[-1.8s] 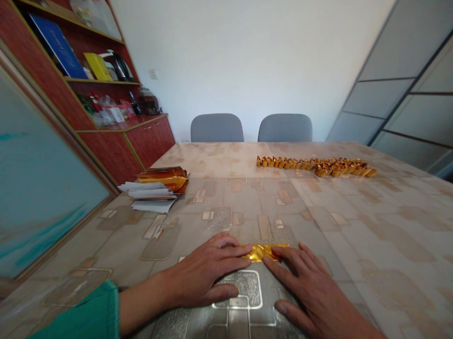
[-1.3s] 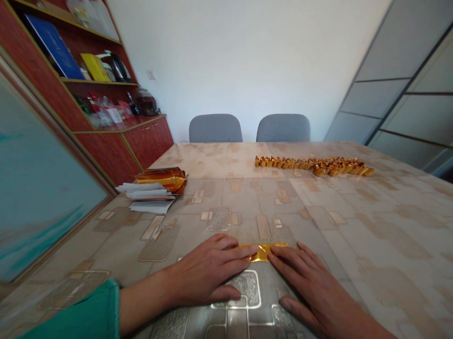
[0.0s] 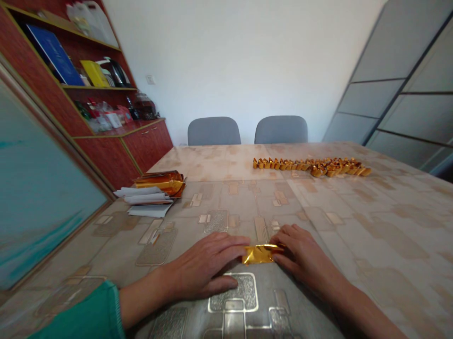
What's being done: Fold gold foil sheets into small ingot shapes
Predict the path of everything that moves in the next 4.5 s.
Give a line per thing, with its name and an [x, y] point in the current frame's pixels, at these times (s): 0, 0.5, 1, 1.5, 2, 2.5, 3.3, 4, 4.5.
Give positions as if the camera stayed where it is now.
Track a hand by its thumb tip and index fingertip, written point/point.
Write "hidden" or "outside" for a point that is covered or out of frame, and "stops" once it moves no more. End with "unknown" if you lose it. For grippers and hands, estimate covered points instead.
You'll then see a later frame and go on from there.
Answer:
folded gold foil sheet: [258, 253] [260, 263] [259, 263] [256, 260] [259, 261] [257, 261] [261, 261] [266, 263] [260, 255]
left hand: [242, 290]/[253, 258] [232, 288]/[242, 257] [230, 288]/[240, 261] [232, 306]/[241, 270] [229, 310]/[237, 276] [230, 307]/[238, 274] [246, 296]/[255, 265] [243, 292]/[255, 264] [243, 291]/[252, 259]
right hand: [274, 250]/[271, 252] [288, 283]/[280, 284] [281, 270]/[279, 278] [272, 253]/[257, 244] [284, 257]/[275, 247] [284, 259]/[274, 253] [280, 284]/[271, 276] [279, 286]/[268, 266] [273, 252]/[277, 266]

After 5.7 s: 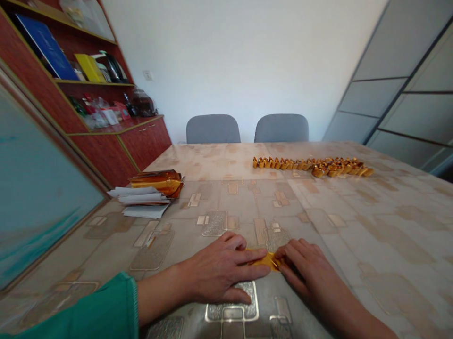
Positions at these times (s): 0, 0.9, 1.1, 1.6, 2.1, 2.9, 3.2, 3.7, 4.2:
folded gold foil sheet: [268, 260] [261, 257] [258, 258] [248, 248] [253, 232] [252, 235] [250, 237] [250, 237] [246, 231]
left hand: [258, 309]/[271, 270] [254, 261]/[249, 251] [255, 269]/[250, 256] [247, 245]/[248, 257] [244, 234]/[244, 242] [245, 234]/[247, 242] [245, 235]/[245, 244] [248, 231]/[249, 244] [240, 220]/[237, 224]
right hand: [279, 265]/[276, 266] [280, 265]/[274, 270] [273, 254]/[263, 249] [254, 246]/[254, 251] [263, 218]/[255, 218] unknown

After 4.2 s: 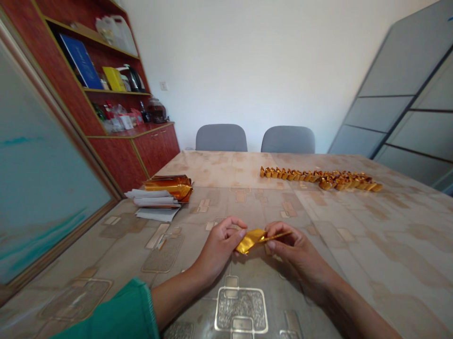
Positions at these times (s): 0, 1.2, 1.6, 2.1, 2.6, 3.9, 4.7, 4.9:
folded gold foil sheet: [256, 239] [267, 261] [259, 262] [259, 258] [259, 257] [261, 275] [257, 266] [259, 265]
left hand: [250, 228]/[246, 232] [253, 240]/[245, 242] [248, 261]/[248, 244] [244, 256]/[246, 233] [245, 254]/[246, 249] [253, 270]/[259, 237] [248, 268]/[261, 233] [254, 271]/[260, 233]
right hand: [268, 245]/[270, 241] [271, 248]/[255, 245] [270, 258]/[252, 249] [276, 262]/[261, 243] [274, 268]/[261, 244] [263, 268]/[247, 253] [270, 271]/[267, 277] [269, 268]/[267, 274]

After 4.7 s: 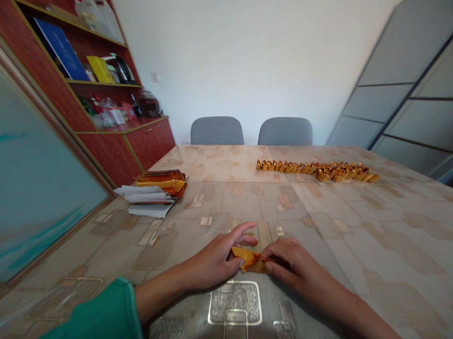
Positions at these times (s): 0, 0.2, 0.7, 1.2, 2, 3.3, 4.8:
folded gold foil sheet: [252, 260] [254, 259] [255, 259] [258, 254] [257, 250] [250, 244] [246, 273]
left hand: [243, 263]/[256, 227] [249, 265]/[256, 227] [251, 269]/[258, 227] [255, 266]/[254, 233] [256, 247]/[250, 244] [247, 238]/[239, 237] [260, 263]/[252, 263]
right hand: [265, 265]/[262, 270] [264, 261]/[263, 267] [263, 264]/[260, 261] [260, 251]/[266, 260] [259, 247]/[266, 255] [259, 235]/[258, 239] [259, 265]/[259, 259]

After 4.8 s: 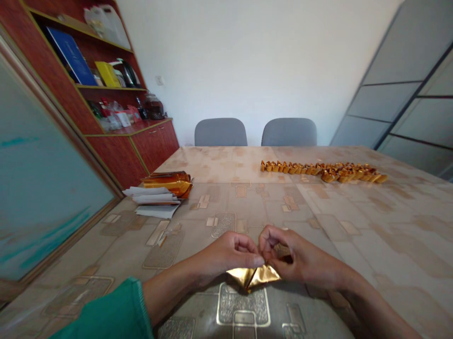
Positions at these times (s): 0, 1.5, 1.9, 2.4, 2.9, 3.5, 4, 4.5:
folded gold foil sheet: [253, 274] [253, 238] [252, 236] stops
left hand: [268, 264]/[259, 264] [256, 238]/[250, 235] [252, 234]/[246, 233] [253, 234]/[247, 233] [257, 238]/[250, 237] [261, 244]/[253, 242] [260, 243]/[252, 239] [259, 242]/[259, 246]
right hand: [266, 266]/[266, 261] [265, 251]/[266, 254] [266, 244]/[271, 242] [263, 248]/[266, 247] [261, 247]/[263, 249] [255, 248]/[266, 253] [255, 244]/[263, 246] [255, 246]/[264, 248]

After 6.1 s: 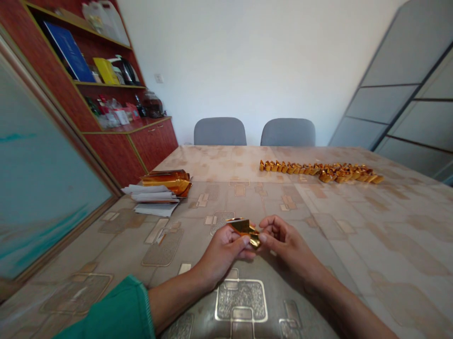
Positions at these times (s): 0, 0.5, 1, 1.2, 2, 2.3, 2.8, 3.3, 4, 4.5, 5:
folded gold foil sheet: [248, 232] [247, 231] [248, 232] [250, 233] [249, 232] [249, 229] [255, 232] [259, 240] [256, 238] [253, 240] [253, 236]
left hand: [257, 236]/[253, 232] [254, 235]/[250, 230] [256, 238]/[241, 208] [257, 239]/[243, 209] [255, 239]/[237, 214] [253, 235]/[233, 216] [252, 239]/[261, 233] [253, 241]/[255, 252] [255, 235]/[251, 244] [255, 238]/[248, 233] [255, 235]/[248, 239]
right hand: [259, 233]/[262, 233] [255, 237]/[263, 246] [252, 242]/[258, 244] [248, 251]/[257, 240] [256, 237]/[257, 233] [256, 234]/[256, 239] [259, 229]/[256, 233] [251, 240]/[252, 248] [269, 224]/[258, 210] [260, 249]/[254, 251] [267, 244]/[264, 249]

